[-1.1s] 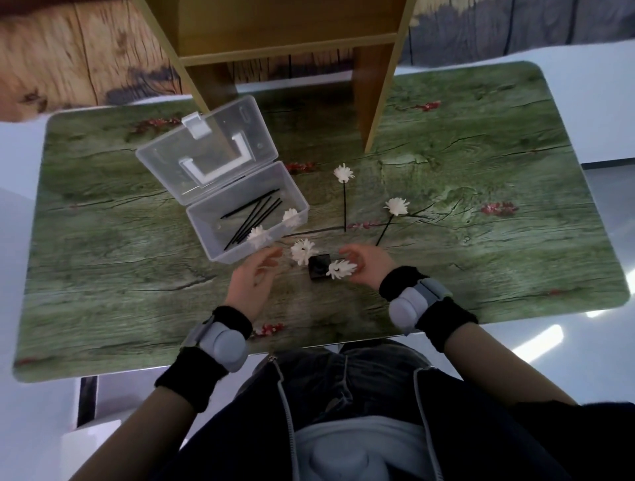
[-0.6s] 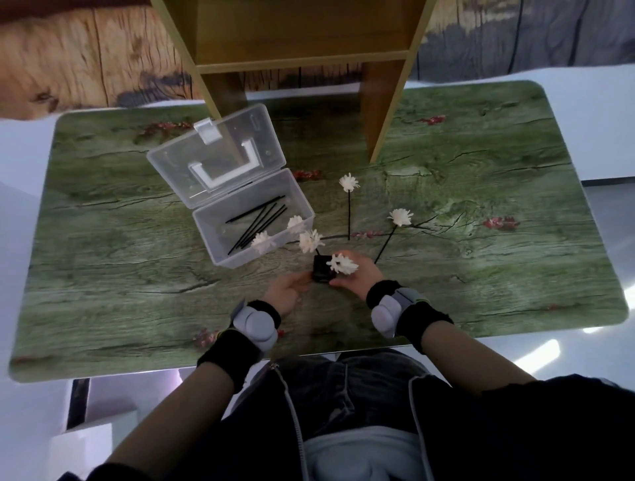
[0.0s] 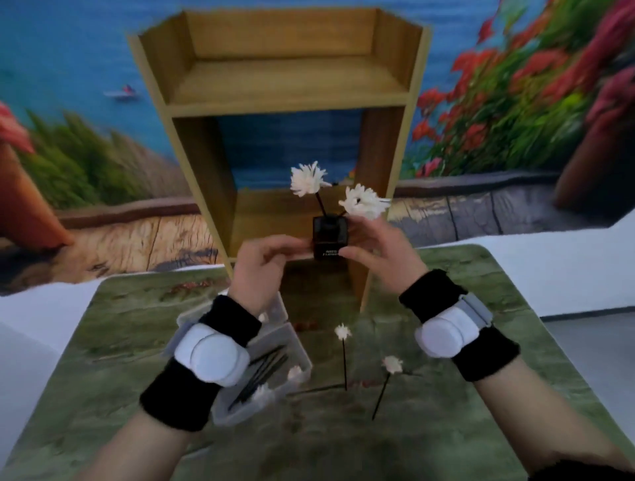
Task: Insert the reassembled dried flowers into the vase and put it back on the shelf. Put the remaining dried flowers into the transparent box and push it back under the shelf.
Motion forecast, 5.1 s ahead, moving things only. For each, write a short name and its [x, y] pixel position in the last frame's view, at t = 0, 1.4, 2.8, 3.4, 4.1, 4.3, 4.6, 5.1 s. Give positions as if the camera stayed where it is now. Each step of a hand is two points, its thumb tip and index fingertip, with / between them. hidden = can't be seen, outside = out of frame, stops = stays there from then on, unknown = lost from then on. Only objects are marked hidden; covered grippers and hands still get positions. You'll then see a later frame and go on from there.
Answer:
black vase with two white flowers: [330, 237] [294, 47] hidden hidden hidden hidden hidden hidden
white dried flower on black stem: [343, 347] [343, 347] [370, 346] [312, 353] [236, 369] stops
white dried flower on black stem: [388, 378] [388, 378] [431, 374] [345, 329] [233, 358] stops
transparent plastic box with hinged lid: [260, 373] [260, 373] [260, 373] [260, 373] [260, 373] [260, 373] [258, 366] [272, 384]
left hand: [280, 258]/[309, 243] [262, 116]/[285, 102] [349, 382]/[336, 382] [277, 408]/[277, 408] [185, 399]/[197, 377] [197, 384]/[202, 374] [204, 372]/[181, 351] [182, 372]/[203, 382]
right hand: [337, 250]/[338, 217] [359, 55]/[349, 56] [417, 413]/[417, 416] [354, 361]/[351, 359] [284, 336]/[279, 336] [289, 316]/[290, 296] [279, 307]/[276, 287] [325, 313]/[312, 318]

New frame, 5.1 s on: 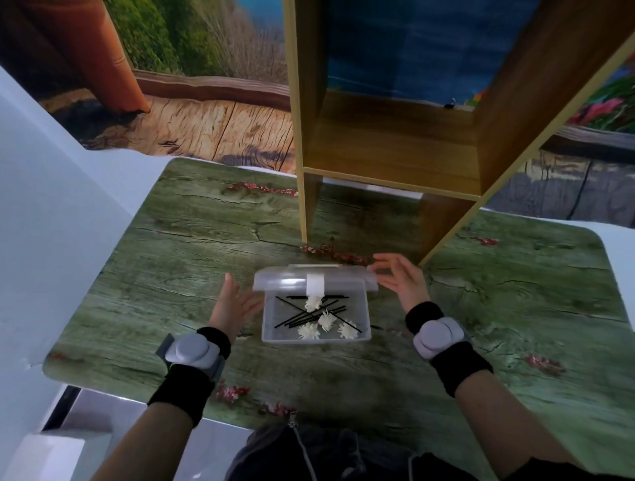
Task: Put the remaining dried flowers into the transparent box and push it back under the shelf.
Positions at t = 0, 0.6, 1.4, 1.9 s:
transparent plastic box with hinged lid: [316, 311] [332, 317] [330, 312] [380, 275]
left hand: [234, 273]/[250, 286] [292, 319]/[258, 281] [291, 310]/[283, 315] [317, 306]/[315, 283]
right hand: [389, 260]/[373, 261] [349, 322]/[351, 279] [333, 340]/[347, 270] [415, 306]/[424, 290]

